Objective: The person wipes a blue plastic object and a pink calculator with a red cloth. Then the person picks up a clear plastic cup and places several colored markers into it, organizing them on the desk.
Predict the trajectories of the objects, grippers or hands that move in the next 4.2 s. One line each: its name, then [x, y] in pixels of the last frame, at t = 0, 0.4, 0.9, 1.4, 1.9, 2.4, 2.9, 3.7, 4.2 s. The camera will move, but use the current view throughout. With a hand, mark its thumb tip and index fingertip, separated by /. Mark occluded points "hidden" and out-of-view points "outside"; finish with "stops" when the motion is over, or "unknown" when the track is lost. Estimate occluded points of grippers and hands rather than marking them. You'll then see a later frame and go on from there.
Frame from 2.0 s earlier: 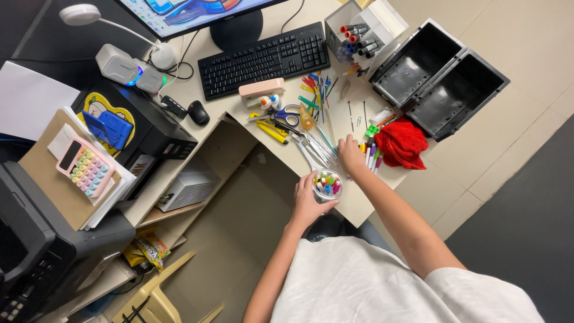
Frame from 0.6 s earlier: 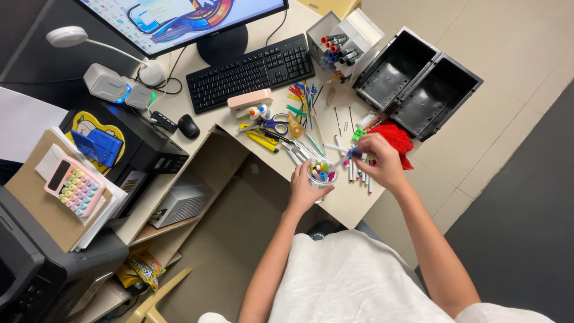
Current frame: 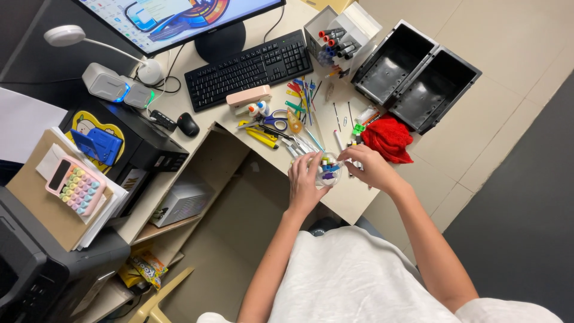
clear plastic cup: [325, 171] [312, 161] [315, 160] [320, 162] [313, 155] [312, 155] [315, 155] [319, 157] [322, 156]
left hand: [330, 187]/[320, 153] [323, 176]/[309, 143] [328, 174]/[315, 145] [335, 178]/[325, 148] [331, 165]/[319, 158] [330, 162]/[304, 151] [332, 159]/[315, 157] [339, 168]/[322, 157] [340, 172]/[331, 158]
right hand: [347, 168]/[340, 161] [333, 169]/[329, 163] [334, 166]/[331, 160] [336, 166]/[338, 161] [326, 166]/[323, 145] [338, 168]/[334, 146] [327, 169]/[326, 162] [338, 168]/[325, 149] [339, 165]/[332, 141]

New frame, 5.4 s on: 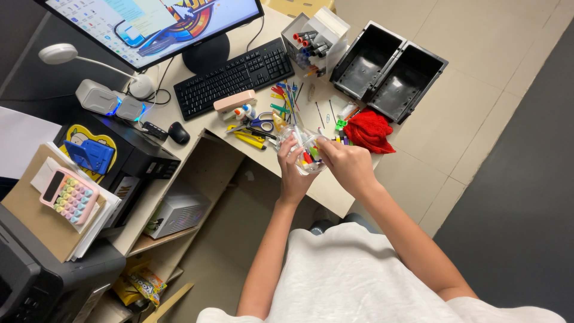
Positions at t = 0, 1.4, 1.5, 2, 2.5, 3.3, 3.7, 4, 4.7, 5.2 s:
clear plastic cup: [304, 153] [305, 158] [309, 159] [309, 158] [308, 157] [307, 158] [307, 159] [305, 158] [306, 165] [307, 164]
left hand: [322, 164]/[302, 149] [321, 171]/[310, 157] [325, 176]/[316, 162] [324, 178]/[312, 162] [322, 177]/[312, 161] [321, 181]/[313, 160] [323, 181]/[313, 161] [322, 178]/[311, 158] [318, 180]/[309, 159] [321, 177]/[303, 155]
right hand: [319, 151]/[320, 142] [314, 170]/[310, 159] [312, 163]/[308, 147] [308, 169]/[308, 157] [310, 167]/[309, 158] [314, 172]/[308, 162] [313, 172]/[311, 167] [313, 171]/[308, 163] [324, 183]/[311, 164] [322, 176]/[319, 162]

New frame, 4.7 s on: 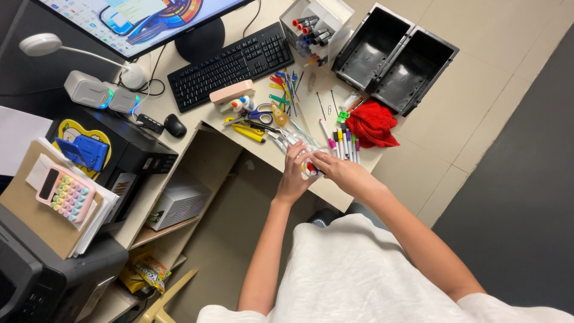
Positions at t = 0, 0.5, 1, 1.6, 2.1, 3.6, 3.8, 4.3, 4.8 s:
light blue-capped marker: hidden hidden [334, 167] [321, 148] hidden hidden hidden hidden hidden
bunch of markers with lime and purple caps: [356, 148] [356, 148] [356, 148] [356, 148] [356, 148] [356, 148] [356, 148] [347, 139] [346, 134]
right hand: [325, 178]/[312, 159] [324, 171]/[320, 158] [347, 180]/[347, 170] [332, 159]/[330, 145] [334, 163]/[335, 155] [319, 173]/[321, 166] [328, 164]/[328, 157] [341, 148]/[356, 143] [344, 145]/[350, 143]

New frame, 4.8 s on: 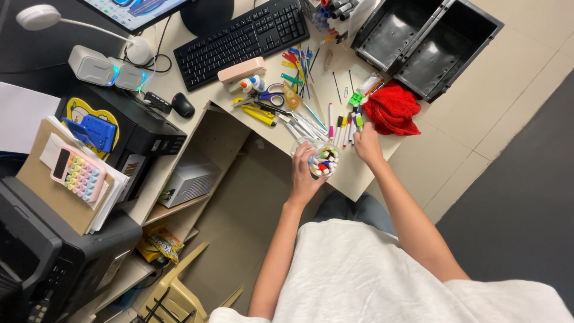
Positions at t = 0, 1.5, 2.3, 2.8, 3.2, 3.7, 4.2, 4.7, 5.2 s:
clear plastic cup: [319, 159] [325, 156] [303, 144] [318, 151] [319, 152] [321, 154] [325, 154] [319, 156] [318, 151]
bunch of markers with lime and purple caps: [360, 125] [334, 153] hidden hidden hidden hidden hidden hidden hidden
left hand: [328, 174]/[315, 150] [339, 169]/[317, 142] [311, 160]/[323, 142] [329, 171]/[331, 146] [329, 170]/[324, 142] [331, 171]/[327, 144] [334, 173]/[329, 145] [327, 172]/[319, 142] [326, 167]/[316, 136]
right hand: [357, 133]/[364, 130] [328, 155]/[323, 135] [357, 137]/[358, 123] [329, 164]/[329, 161] [331, 163]/[332, 153] [339, 162]/[334, 150] [340, 161]/[342, 155] [337, 163]/[326, 155] [359, 124]/[358, 119]

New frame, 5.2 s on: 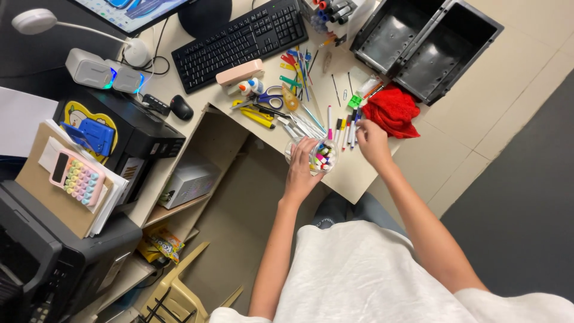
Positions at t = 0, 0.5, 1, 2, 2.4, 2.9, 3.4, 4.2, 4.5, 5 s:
clear plastic cup: [317, 156] [317, 157] [320, 156] [332, 152] [330, 153] [332, 152] [329, 155] [310, 160] [309, 157] [314, 151]
bunch of markers with dark blue and black caps: [352, 128] [351, 117] [358, 122] [359, 130] [340, 144] [356, 146] [332, 157] hidden hidden hidden
pair of markers with black and yellow caps: [340, 132] [340, 132] [340, 132] [340, 132] [340, 132] [340, 132] [340, 132] [335, 128] [337, 123] [346, 122]
left hand: [326, 172]/[315, 142] [325, 174]/[314, 143] [327, 173]/[313, 141] [347, 170]/[324, 135] [341, 164]/[319, 134] [342, 167]/[320, 136] [344, 169]/[322, 139] [323, 172]/[294, 145] [323, 170]/[293, 142] [328, 166]/[299, 136]
right hand: [358, 128]/[358, 123] [351, 127]/[362, 120] [354, 131]/[359, 126] [346, 122]/[340, 127] [323, 151]/[328, 137] [347, 139]/[349, 128] [334, 149]/[331, 137] [329, 130]/[336, 113] [338, 126]/[335, 116] [345, 121]/[352, 105]

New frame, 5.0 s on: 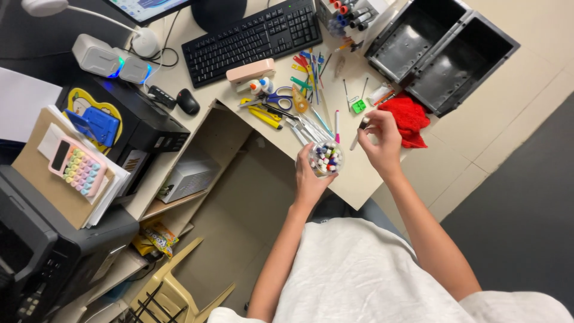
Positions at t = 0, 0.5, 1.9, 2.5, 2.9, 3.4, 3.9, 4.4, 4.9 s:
clear plastic cup: [325, 159] [336, 165] [314, 169] [344, 169] [348, 176] [352, 186] [360, 168] [359, 168] [356, 175]
pair of markers with black and yellow caps: [360, 133] [351, 160] hidden hidden hidden hidden hidden hidden hidden
pink-capped white marker: [337, 127] [337, 127] [355, 135] [345, 167] [350, 175] hidden hidden hidden hidden
left hand: [337, 174]/[311, 143] [353, 178]/[326, 146] [328, 181]/[298, 155] [359, 183]/[337, 149] [363, 190]/[337, 149] [357, 203]/[349, 157] [366, 190]/[348, 145] [362, 193]/[349, 150] [359, 195]/[354, 156]
right hand: [358, 132]/[367, 116] [341, 157]/[350, 142] [359, 146]/[363, 140] [343, 172]/[341, 161] [359, 179]/[350, 168] [359, 177]/[357, 168] [363, 156]/[374, 142] [351, 172]/[368, 147] [353, 162]/[361, 155]

